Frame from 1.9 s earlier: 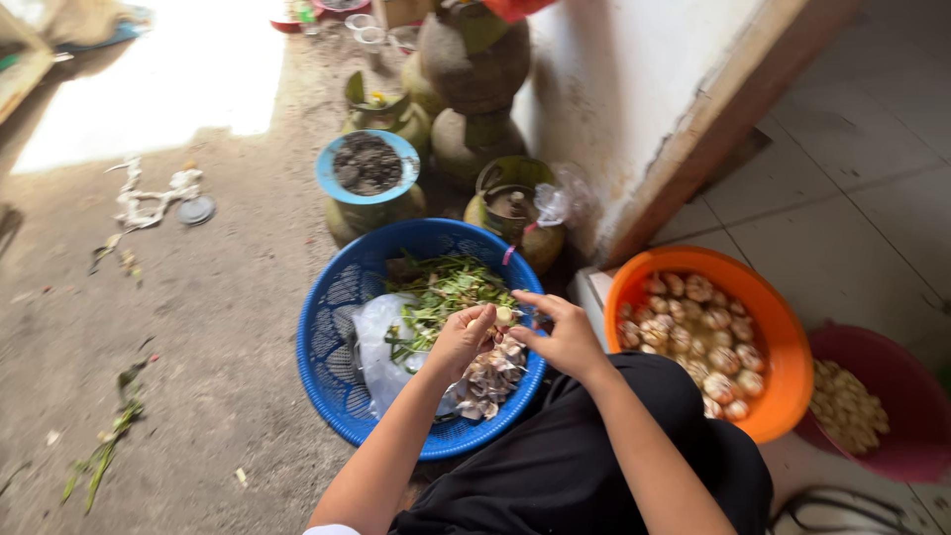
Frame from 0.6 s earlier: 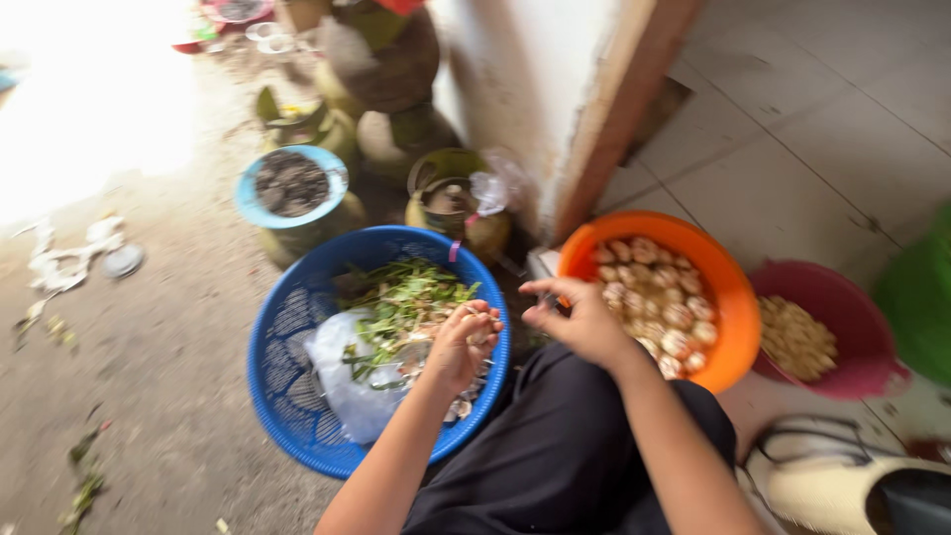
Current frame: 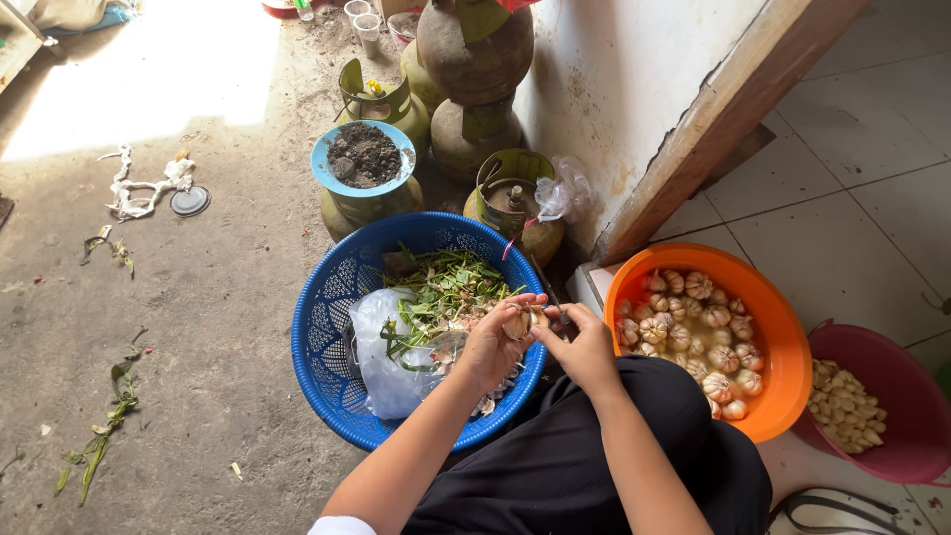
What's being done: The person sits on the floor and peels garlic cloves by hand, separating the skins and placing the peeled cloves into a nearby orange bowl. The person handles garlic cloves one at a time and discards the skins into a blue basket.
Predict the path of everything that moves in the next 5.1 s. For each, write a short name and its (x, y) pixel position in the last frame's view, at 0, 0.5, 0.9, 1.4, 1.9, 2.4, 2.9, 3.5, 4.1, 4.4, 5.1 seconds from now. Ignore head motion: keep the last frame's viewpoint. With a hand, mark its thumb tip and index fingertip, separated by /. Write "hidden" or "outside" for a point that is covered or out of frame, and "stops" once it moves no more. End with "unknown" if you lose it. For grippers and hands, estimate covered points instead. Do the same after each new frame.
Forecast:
small dark-handled knife: (553, 314) (546, 305) (535, 305) (564, 297) (553, 306) (514, 309) (522, 307) (539, 309) (545, 305) (523, 308) (524, 304)
garlic clove: (535, 318) (532, 322) (527, 309) (541, 307) (537, 306) (499, 311) (513, 312) (525, 310) (509, 307) (505, 302) (513, 301)
left hand: (511, 305)/(531, 296) (513, 300)/(530, 288) (527, 317)/(530, 283) (522, 316)/(536, 294) (527, 312)/(527, 302) (506, 309)/(510, 305) (517, 308)/(516, 313) (517, 299)/(527, 301) (511, 315)/(510, 300) (507, 311)/(502, 301) (508, 307)/(511, 295)
right hand: (532, 329)/(546, 314) (523, 333)/(535, 316) (529, 329)/(530, 306) (551, 305)/(542, 305) (542, 309)/(538, 303) (525, 325)/(521, 293) (532, 321)/(525, 311) (544, 316)/(536, 321) (552, 302)/(541, 293) (520, 319)/(512, 302) (532, 311)/(518, 300)

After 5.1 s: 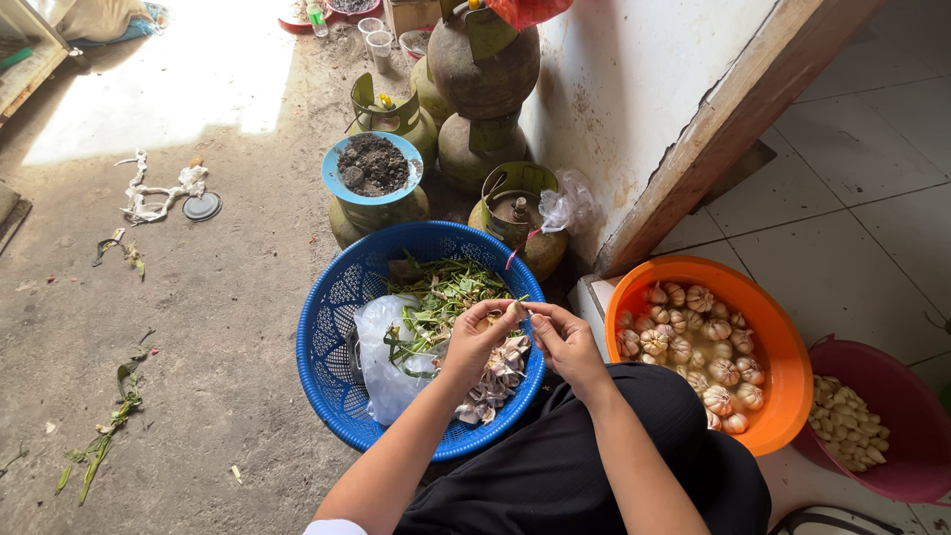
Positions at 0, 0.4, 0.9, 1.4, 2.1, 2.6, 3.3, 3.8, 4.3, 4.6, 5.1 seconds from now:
small dark-handled knife: (526, 312) (525, 317) (539, 310) (520, 319) (533, 314) (537, 327) (930, 406) (568, 324) (563, 317) stops
partial garlic bulb: hidden hidden hidden hidden hidden hidden (524, 352) (531, 336) (533, 335) hidden hidden
garlic clove: (516, 309) (510, 314) (502, 306) (497, 311) (478, 307) (520, 325) hidden hidden hidden hidden hidden
left hand: (511, 315)/(513, 304) (514, 321)/(507, 306) (490, 305)/(492, 295) (496, 317)/(493, 302) (478, 307)/(476, 296) (509, 320)/(515, 321) (521, 345)/(539, 329) (522, 326)/(541, 306) (526, 327)/(537, 315) (533, 326)/(538, 316) (531, 321)/(531, 323)
right hand: (534, 319)/(520, 309) (529, 322)/(516, 312) (544, 312)/(532, 301) (523, 325)/(515, 305) (529, 333)/(530, 325) (514, 331)/(525, 315) (897, 402)/(937, 400) (558, 340)/(562, 317) (547, 342)/(550, 320) (543, 339)/(545, 324) (542, 336)/(545, 322)

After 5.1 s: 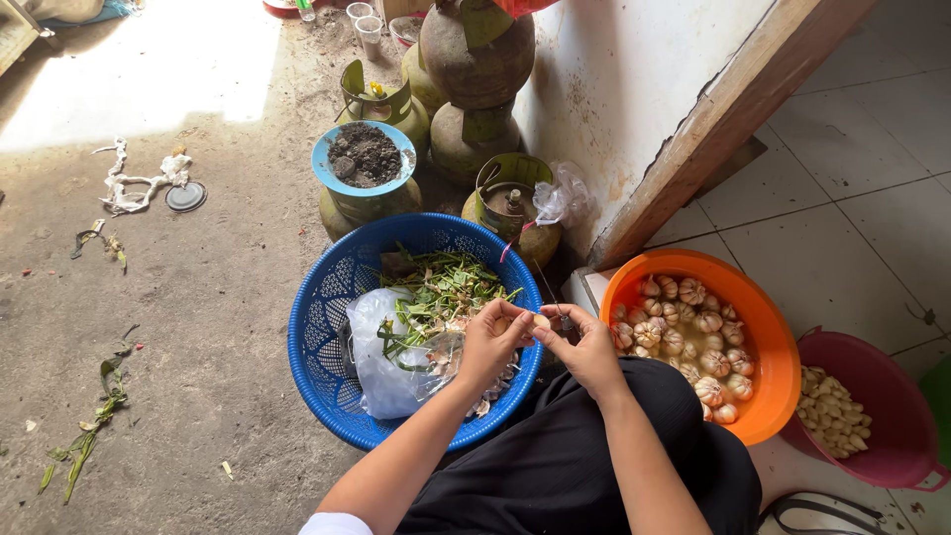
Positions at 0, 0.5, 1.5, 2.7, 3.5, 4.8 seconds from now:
small dark-handled knife: (557, 312) (556, 319) (559, 305) (558, 312) (539, 304) (518, 305)
garlic clove: (541, 321) (538, 323) (540, 319) (535, 324) (536, 314) (514, 309)
left hand: (526, 314)/(526, 317) (522, 308)/(529, 318) (534, 322)/(539, 310) (529, 309)/(540, 318) (529, 307)/(532, 317) (509, 304)/(509, 306)
right hand: (537, 330)/(540, 315) (537, 331)/(534, 320) (540, 324)/(539, 315) (533, 332)/(537, 317) (532, 319)/(536, 311) (533, 325)/(522, 299)

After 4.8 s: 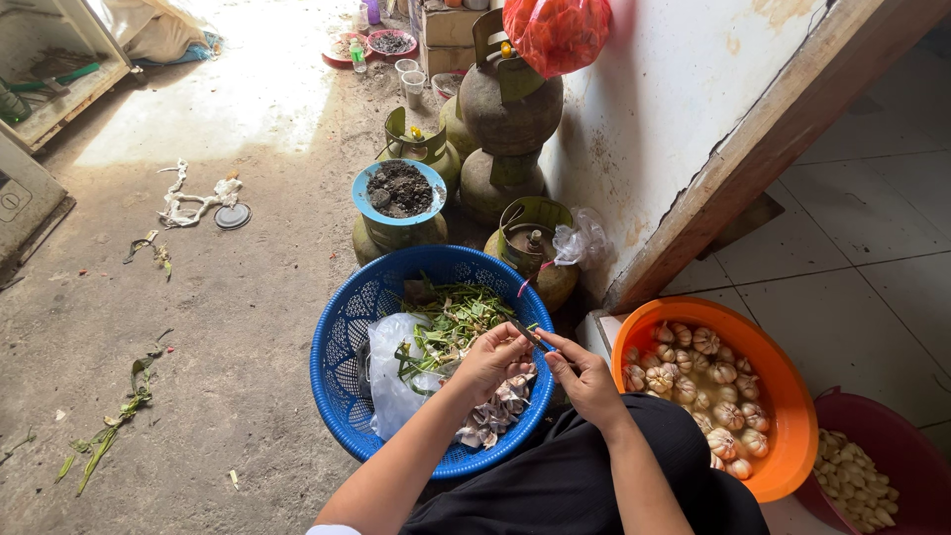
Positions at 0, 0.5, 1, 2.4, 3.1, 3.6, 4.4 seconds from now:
small dark-handled knife: (532, 337) (540, 335) (556, 341) (538, 340) (550, 335) stops
garlic clove: (528, 342) (539, 343) (547, 344) (528, 332) (538, 330) stops
left hand: (523, 336)/(523, 339) (537, 337)/(538, 342) (539, 329)/(544, 337) (530, 341)/(525, 329) (532, 336)/(536, 324) (535, 338)/(538, 327) (530, 330)/(535, 320)
right hand: (545, 358)/(536, 333) (555, 350)/(545, 344) (567, 349)/(559, 354) (545, 349)/(529, 331) (556, 342)/(542, 328) stops

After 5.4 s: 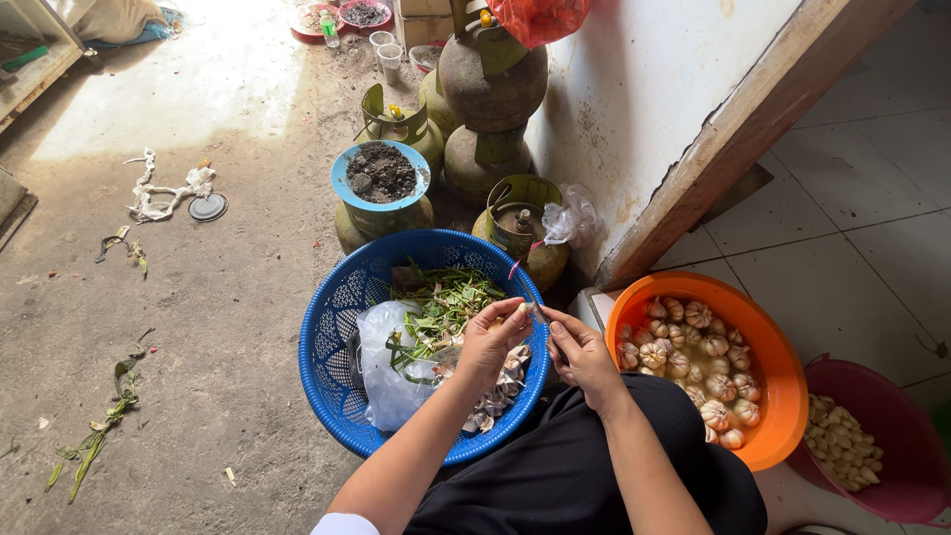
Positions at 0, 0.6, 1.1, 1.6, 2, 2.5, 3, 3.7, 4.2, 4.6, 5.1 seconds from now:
small dark-handled knife: (538, 312) (533, 315) (538, 318) (706, 345) (928, 435) (661, 332) (530, 322) (555, 330) (551, 332) (577, 321) (547, 327)
partial garlic bulb: hidden hidden hidden (538, 350) (543, 351) (541, 337) hidden hidden hidden (506, 334) (499, 332)
garlic clove: (526, 309) (488, 300) (498, 319) (667, 332) hidden hidden hidden hidden hidden hidden hidden
garlic clove: hidden hidden hidden hidden hidden (554, 333) (523, 327) (550, 332) (543, 334) (537, 331) (530, 321)
left hand: (519, 314)/(522, 302) (484, 297)/(491, 297) (489, 310)/(496, 320) (552, 325)/(564, 331) (549, 356)/(559, 336) (554, 345)/(556, 327) (523, 329)/(521, 324) (546, 335)/(547, 331) (540, 330)/(543, 329) (537, 341)/(540, 319) (527, 331)/(521, 321)
right hand: (553, 325)/(538, 310) (542, 327)/(536, 311) (518, 333)/(524, 313) (677, 338)/(678, 335) (886, 424)/(913, 422) (660, 335)/(648, 316) (542, 342)/(537, 316) (561, 333)/(552, 334) (564, 340)/(552, 342) (581, 323)/(568, 316) (542, 341)/(536, 309)

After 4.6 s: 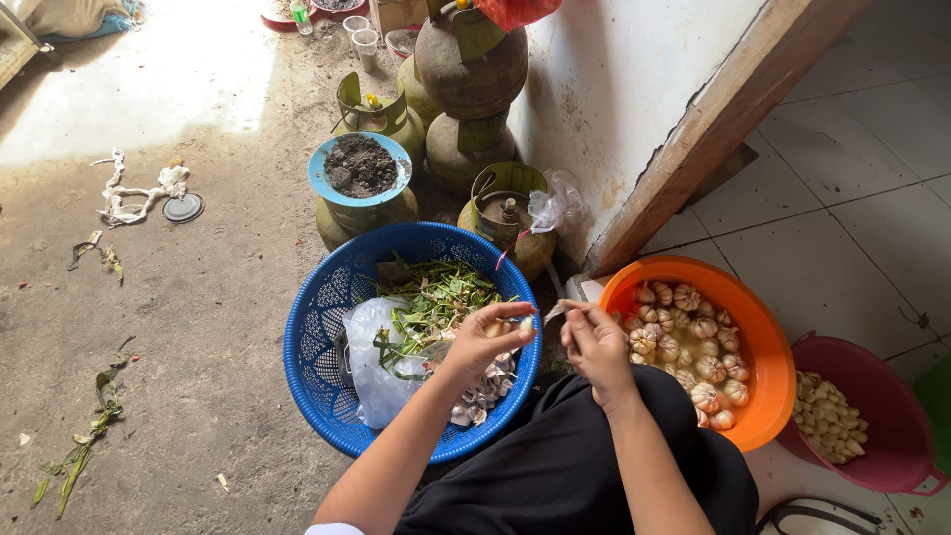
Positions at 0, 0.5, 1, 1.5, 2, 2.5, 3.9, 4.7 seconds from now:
small dark-handled knife: (566, 311) (535, 318) (527, 315) (536, 315) stops
left hand: (527, 333)/(529, 310) (516, 323)/(510, 313) (523, 321)/(514, 315) (520, 314)/(523, 302) (524, 316)/(522, 308) (523, 321)/(524, 312) (521, 318)/(516, 308) (522, 313)/(523, 304)
right hand: (570, 313)/(557, 306) (531, 334)/(525, 300) (535, 330)/(522, 312) (550, 325)/(533, 310) (549, 325)/(530, 311) (549, 326)/(531, 313) (539, 331)/(524, 311) (550, 324)/(534, 309)

